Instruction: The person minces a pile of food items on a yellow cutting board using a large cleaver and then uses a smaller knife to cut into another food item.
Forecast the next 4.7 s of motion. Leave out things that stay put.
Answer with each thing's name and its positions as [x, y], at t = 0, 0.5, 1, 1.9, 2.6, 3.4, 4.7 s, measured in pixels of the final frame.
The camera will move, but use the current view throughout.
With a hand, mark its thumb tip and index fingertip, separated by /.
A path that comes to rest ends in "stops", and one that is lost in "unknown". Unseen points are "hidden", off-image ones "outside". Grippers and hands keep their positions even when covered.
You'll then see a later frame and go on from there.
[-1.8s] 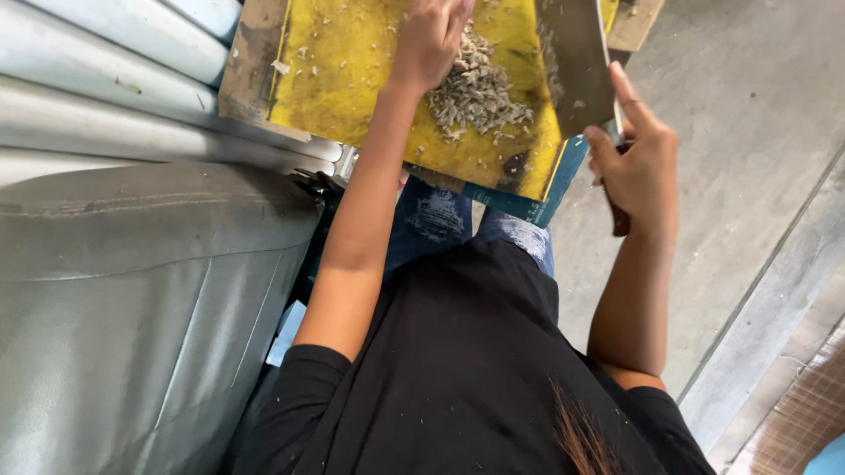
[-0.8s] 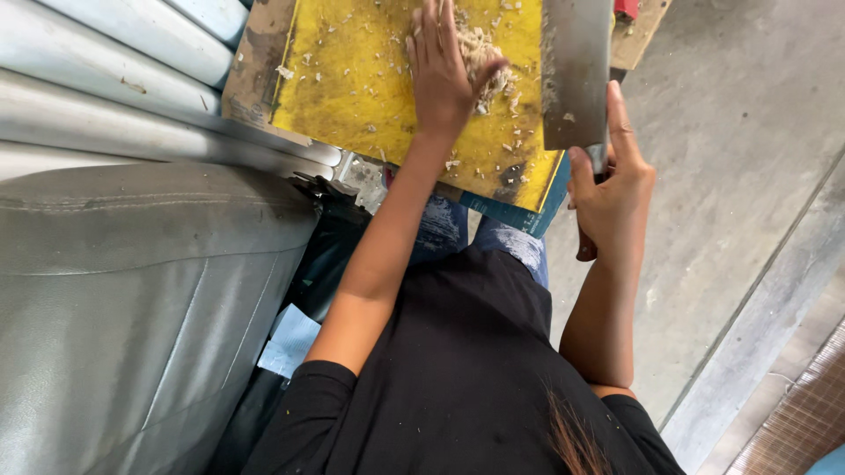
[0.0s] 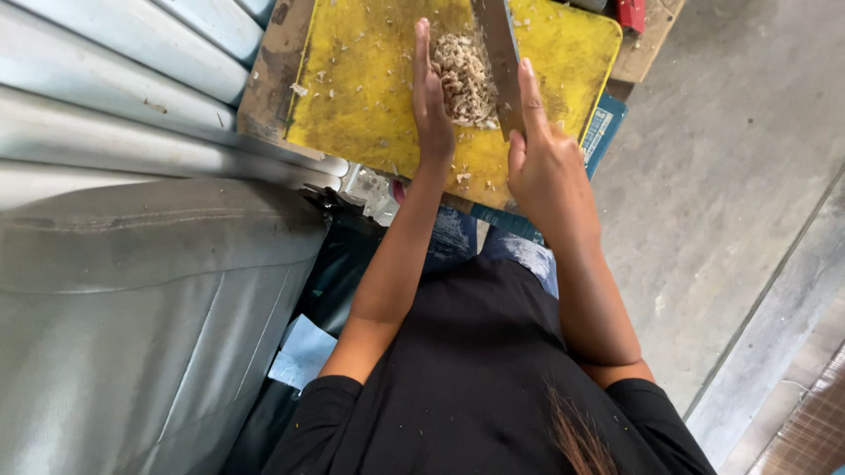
large steel cleaver with brown handle: [503, 73] [480, 60] [482, 64] [546, 83] [564, 95] [522, 77] [461, 91]
pile of minced beige bits: [465, 79] [488, 74] stops
left hand: [434, 83]/[424, 28] [426, 84]/[414, 30] [413, 85]/[405, 31] [457, 70]/[445, 28] [431, 67]/[414, 33] [426, 83]/[424, 38] [386, 96]/[359, 54]
right hand: [514, 141]/[530, 68] [504, 138]/[518, 59] [496, 147]/[506, 71] [562, 137]/[582, 64] [564, 144]/[592, 75] [526, 147]/[545, 75] [494, 176]/[496, 108]

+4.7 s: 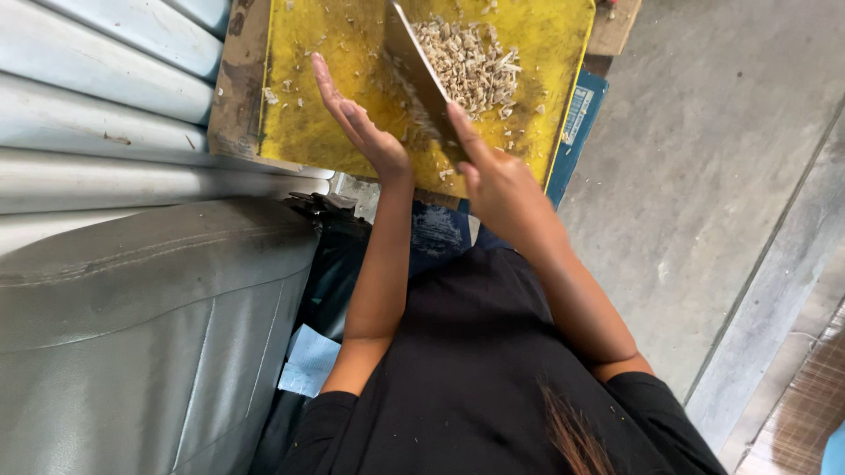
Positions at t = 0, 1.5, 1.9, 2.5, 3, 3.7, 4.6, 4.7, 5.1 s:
large steel cleaver with brown handle: [425, 90] [475, 67] [450, 67] [519, 67] [549, 87] [525, 99] [482, 5] outside outside
pile of minced beige bits: [462, 69] [462, 69] [462, 69] [462, 69] [462, 69] [457, 80] outside outside outside
left hand: [350, 102]/[318, 60] [382, 84]/[376, 29] [382, 90]/[370, 39] [387, 84]/[371, 39] [383, 85]/[368, 33] [430, 48]/[408, 17] outside outside outside
right hand: [470, 172]/[463, 103] [499, 141]/[507, 68] [477, 158]/[482, 88] [532, 151]/[551, 76] [564, 145]/[589, 76] [538, 147]/[561, 89] [498, 81]/outside [506, 70]/outside outside

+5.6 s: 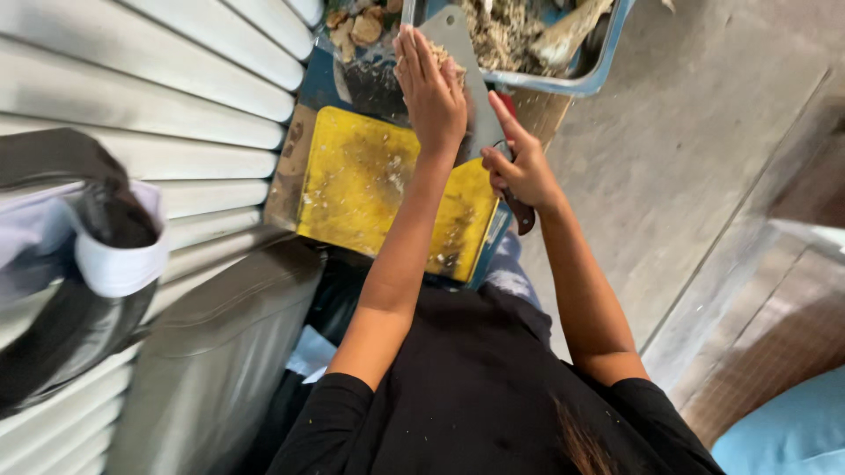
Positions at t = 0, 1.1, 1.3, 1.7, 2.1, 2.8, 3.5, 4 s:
large steel cleaver with brown handle: [473, 106] [512, 62] [514, 62] [540, 62] [478, 114] [317, 192] stops
pile of minced beige bits: [446, 66] [471, 50] [475, 41] [386, 83] stops
rolled beige dried leaf bundle: [570, 34] [570, 34] [570, 34] [570, 34] [570, 34] [570, 34] [480, 89] [441, 119]
left hand: [448, 57]/[414, 27] [506, 65]/[486, 25] [493, 59]/[455, 33] [481, 50]/[461, 30] unknown
right hand: [484, 153]/[494, 92] [519, 106]/[527, 50] [530, 109]/[535, 48] [545, 106]/[563, 52] [486, 163]/[504, 111] [390, 152]/[381, 139] [474, 107]/[499, 99] [462, 128]/[468, 112]

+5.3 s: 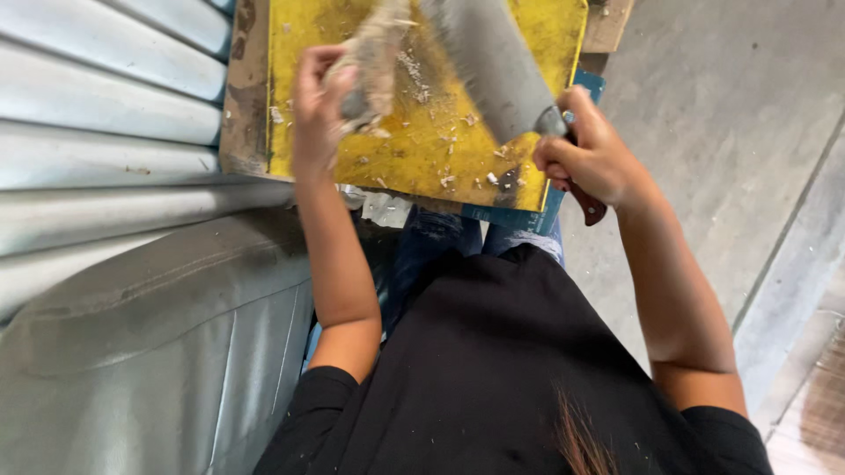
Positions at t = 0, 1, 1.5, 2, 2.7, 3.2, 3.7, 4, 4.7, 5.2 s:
large steel cleaver with brown handle: [499, 82] [414, 12] [431, 31] stops
rolled beige dried leaf bundle: [372, 66] [499, 94] [520, 99] [512, 104] [535, 93] [537, 110] [531, 108] [537, 111] [543, 117] [563, 113]
small red-handled utility knife: [512, 146] [512, 146] hidden hidden [513, 160] [513, 127] [516, 157] [511, 141] [515, 136] [550, 155]
left hand: [355, 70]/[352, 54] [471, 126]/[453, 105] [487, 130]/[481, 100] [488, 126]/[478, 96] [476, 116]/[475, 92] [484, 114]/[474, 94] [478, 113]/[474, 93] [484, 113]/[475, 93] [486, 114]/[474, 97] [502, 102]/[492, 84]
right hand: [539, 138]/[549, 114] [447, 55]/[440, 33] unknown

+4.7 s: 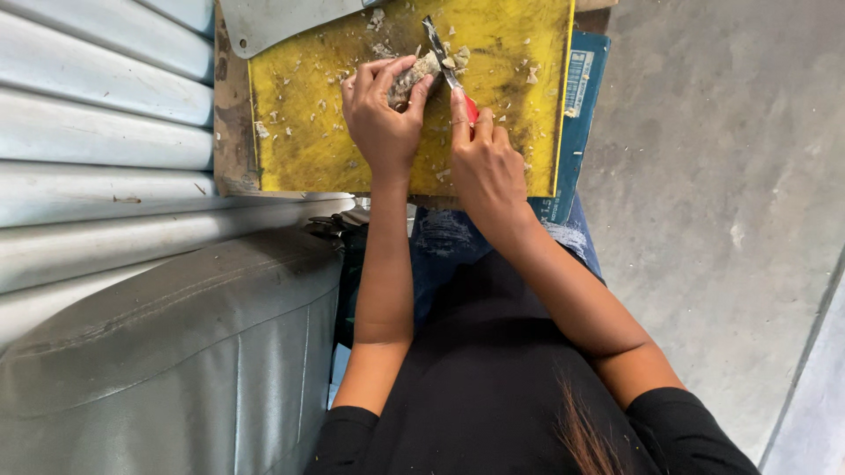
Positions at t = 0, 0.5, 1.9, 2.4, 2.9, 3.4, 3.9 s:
rolled beige dried leaf bundle: [413, 77] [431, 61] [424, 63] stops
small red-handled utility knife: [461, 95] [503, 106] [480, 116] [462, 85] [484, 116] [478, 124] [467, 90]
left hand: [430, 78]/[411, 64] [444, 59]/[426, 43] [434, 64]/[418, 48] [437, 68]/[422, 50] stops
right hand: [474, 146]/[464, 87] [522, 157]/[514, 95] [503, 175]/[492, 110] [477, 140]/[463, 76] [497, 165]/[485, 105] [494, 169]/[479, 109] [480, 154]/[469, 93]

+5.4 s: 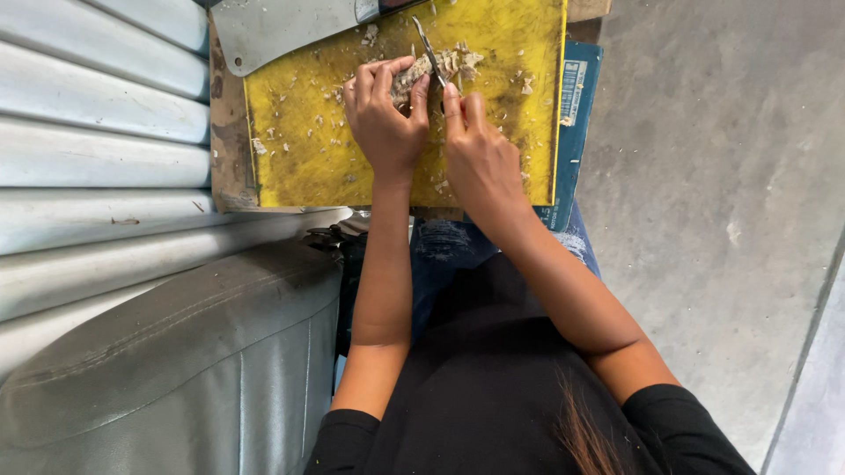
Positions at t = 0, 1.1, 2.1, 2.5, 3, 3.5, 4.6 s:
small red-handled utility knife: [445, 87] [475, 144] [442, 95] [454, 130] [461, 135] [456, 122] [441, 104]
left hand: [423, 78]/[408, 66] [418, 74]/[402, 68] [418, 75]/[402, 68] [417, 72]/[399, 66] [414, 71]/[398, 67] stops
right hand: [464, 138]/[455, 85] [499, 185]/[483, 136] [462, 147]/[450, 90] [476, 182]/[463, 127] [486, 184]/[470, 131] [479, 175]/[470, 123] [464, 157]/[449, 99]

